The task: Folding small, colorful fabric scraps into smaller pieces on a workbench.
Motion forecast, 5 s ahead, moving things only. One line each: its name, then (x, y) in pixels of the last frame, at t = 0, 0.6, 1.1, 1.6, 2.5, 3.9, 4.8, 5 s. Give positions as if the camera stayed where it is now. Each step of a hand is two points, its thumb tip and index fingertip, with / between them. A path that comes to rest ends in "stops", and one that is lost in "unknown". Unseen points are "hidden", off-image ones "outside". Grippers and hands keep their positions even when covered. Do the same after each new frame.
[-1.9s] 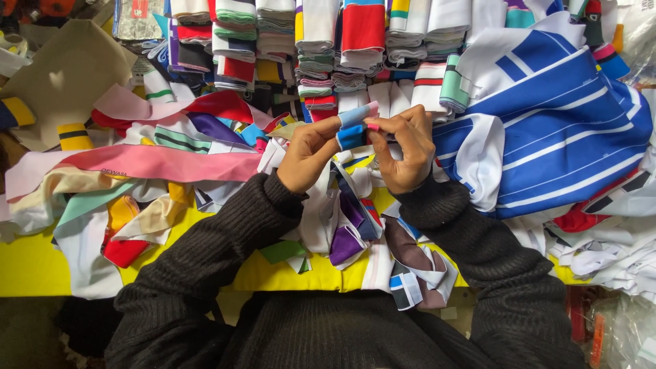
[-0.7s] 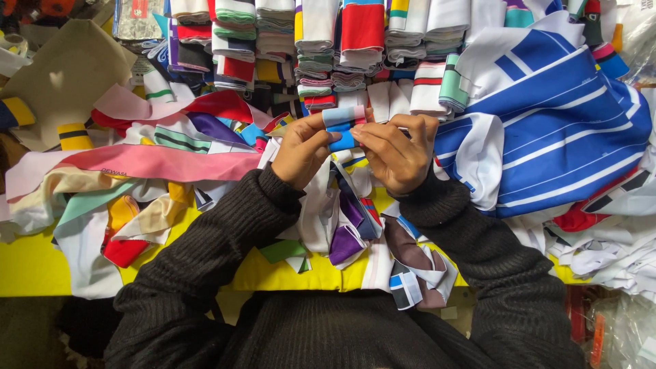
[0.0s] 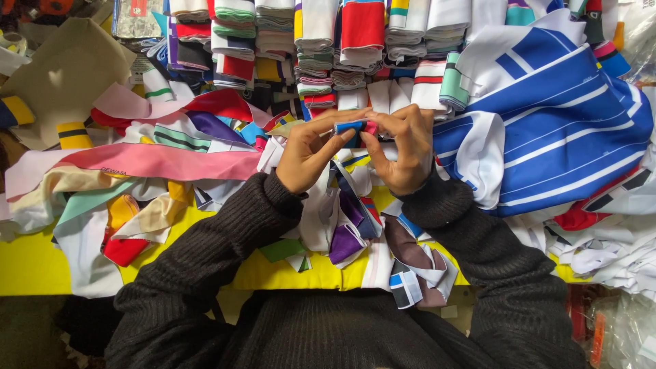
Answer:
blue fabric strip with pink end: (353, 127) (366, 124) (383, 98) (389, 91) (374, 99) (382, 97) stops
navy fabric strip with pale backing: (348, 195) (348, 195) (348, 195) (348, 195) (348, 195) (360, 166) (342, 154) (346, 162)
left hand: (354, 134)/(365, 113) (357, 134)/(354, 123) (375, 104)/(363, 94) (374, 107)/(369, 94) (358, 110)/(358, 93) (346, 158)/(343, 155) (328, 143)/(334, 139) (333, 150)/(331, 150)
right hand: (363, 130)/(368, 117) (379, 115)/(386, 100) (382, 116)/(385, 107) (409, 104)/(391, 109) (374, 123)/(366, 96) (376, 128)/(371, 138) (337, 174)/(344, 122) (346, 155)/(347, 153)

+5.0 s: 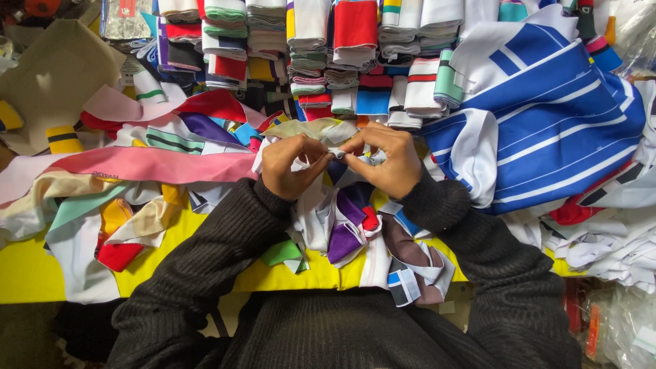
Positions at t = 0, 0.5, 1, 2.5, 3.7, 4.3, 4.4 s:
navy fabric strip with pale backing: (340, 162) (359, 141) (344, 140) (347, 139) (341, 133) (331, 144) (335, 135)
left hand: (328, 149)/(326, 150) (345, 172)/(350, 157) (326, 145)/(326, 143) (330, 121)/(341, 125) (337, 123)/(347, 114) (338, 119)/(345, 106) (340, 123)/(341, 101)
right hand: (341, 155)/(342, 152) (361, 142)/(361, 116) (362, 137)/(362, 130) (347, 142)/(351, 119) (352, 147)/(343, 140) (346, 169)/(335, 164) (357, 161)/(346, 151)

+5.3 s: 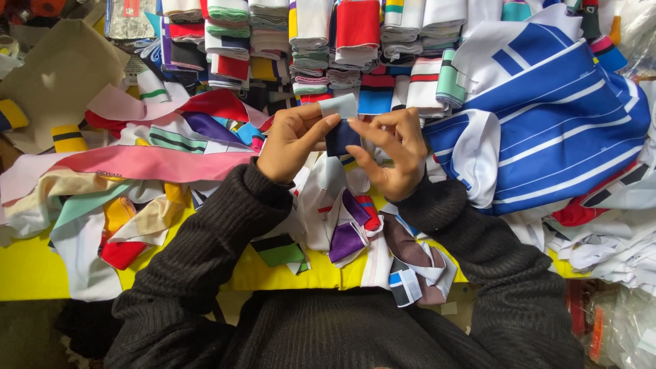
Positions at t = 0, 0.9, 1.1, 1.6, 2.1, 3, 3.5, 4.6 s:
navy fabric strip with pale backing: (341, 129) (331, 143) (333, 138) (347, 130) (342, 126) (335, 127) (334, 134) (335, 120)
left hand: (331, 121)/(336, 107) (323, 110)/(333, 99) (333, 110)/(338, 89) (338, 125)/(343, 101) (347, 129)/(345, 98) (340, 122)/(342, 99) (329, 116)/(334, 108) (335, 111)/(335, 95)
right hand: (349, 142)/(351, 119) (341, 181)/(331, 175) (346, 180)/(333, 169) (355, 136)/(349, 125) (358, 132)/(360, 122) (349, 146)/(340, 137) (349, 152)/(336, 147) (327, 163)/(360, 106)

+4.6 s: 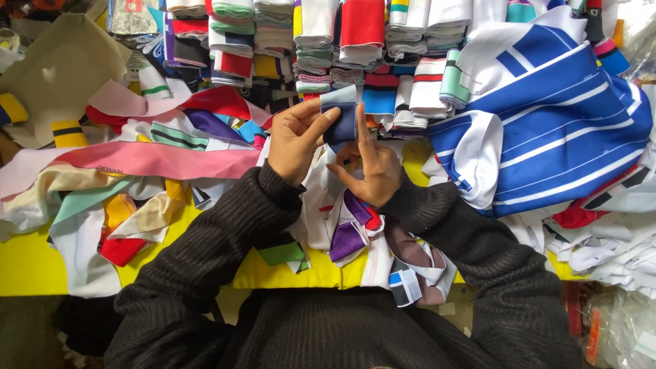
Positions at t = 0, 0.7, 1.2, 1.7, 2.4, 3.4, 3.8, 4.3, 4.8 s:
navy fabric strip with pale backing: (339, 120) (342, 124) (334, 139) (350, 130) (341, 129) (346, 131) (349, 130) (344, 124) (339, 128)
left hand: (339, 111)/(339, 95) (342, 116)/(341, 104) (334, 113)/(343, 109) (331, 120)/(345, 117) (338, 119)/(341, 108) (333, 117)/(346, 113) (356, 125)/(361, 107) (351, 125)/(349, 95) (345, 118)/(350, 99)
right hand: (330, 162)/(365, 106) (359, 134)/(344, 131) (347, 165)/(335, 159) (362, 132)/(354, 122) (338, 147)/(345, 120) (356, 140)/(350, 130) (357, 135)/(361, 120) (338, 145)/(347, 115) (356, 152)/(340, 146)

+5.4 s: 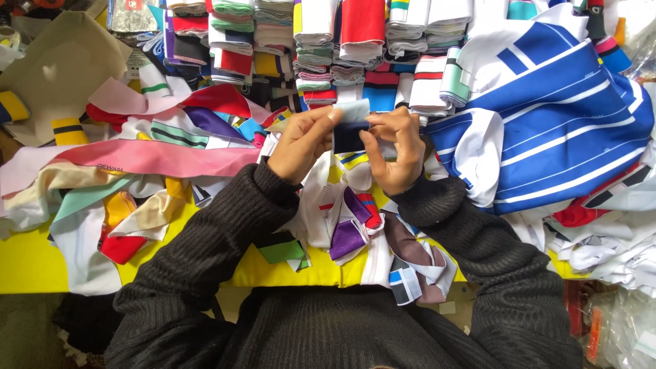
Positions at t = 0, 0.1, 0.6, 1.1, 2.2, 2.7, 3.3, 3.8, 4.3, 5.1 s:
navy fabric strip with pale backing: (351, 127) (351, 126) (339, 116) (340, 125) (347, 113) (356, 123) (364, 143) (360, 147) (357, 139) (384, 96)
left hand: (337, 116)/(352, 110) (359, 128)/(365, 107) (347, 116)/(346, 91) (351, 123)/(354, 98) (352, 118)/(358, 100) (341, 117)/(355, 101) (354, 147)/(354, 138) (354, 145)/(357, 138) (358, 141)/(352, 109) (361, 134)/(370, 102)
right hand: (363, 129)/(364, 118) (363, 130)/(368, 121) (340, 145)/(346, 110) (353, 150)/(340, 145) (345, 141)/(351, 104) (368, 126)/(357, 123) (339, 148)/(360, 113) (336, 156)/(345, 127) (356, 131)/(356, 117) (374, 109)/(382, 93)

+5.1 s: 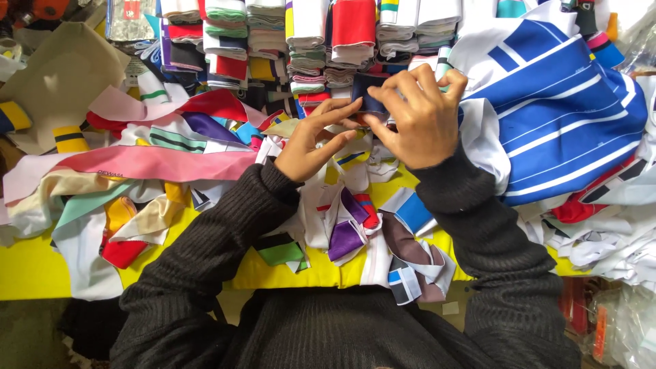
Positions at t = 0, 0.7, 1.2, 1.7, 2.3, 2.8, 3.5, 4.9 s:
yellow fabric strip with blue stripe: (351, 159) (351, 159) (351, 159) (334, 147) (347, 141) (338, 122) (367, 106) (343, 129)
left hand: (355, 133)/(363, 102) (359, 133)/(362, 100) (339, 142)/(336, 139) (319, 169)/(311, 162) (339, 139)/(340, 151) (315, 98)/(321, 112) (355, 162)/(369, 158) (338, 126)/(338, 108)
right hand: (367, 108)/(374, 93) (363, 113)/(353, 92) (367, 110)/(361, 93) (349, 166)/(351, 160) (367, 120)/(368, 136) (358, 132)/(366, 144) (412, 81)/(408, 94) (370, 117)/(364, 103)

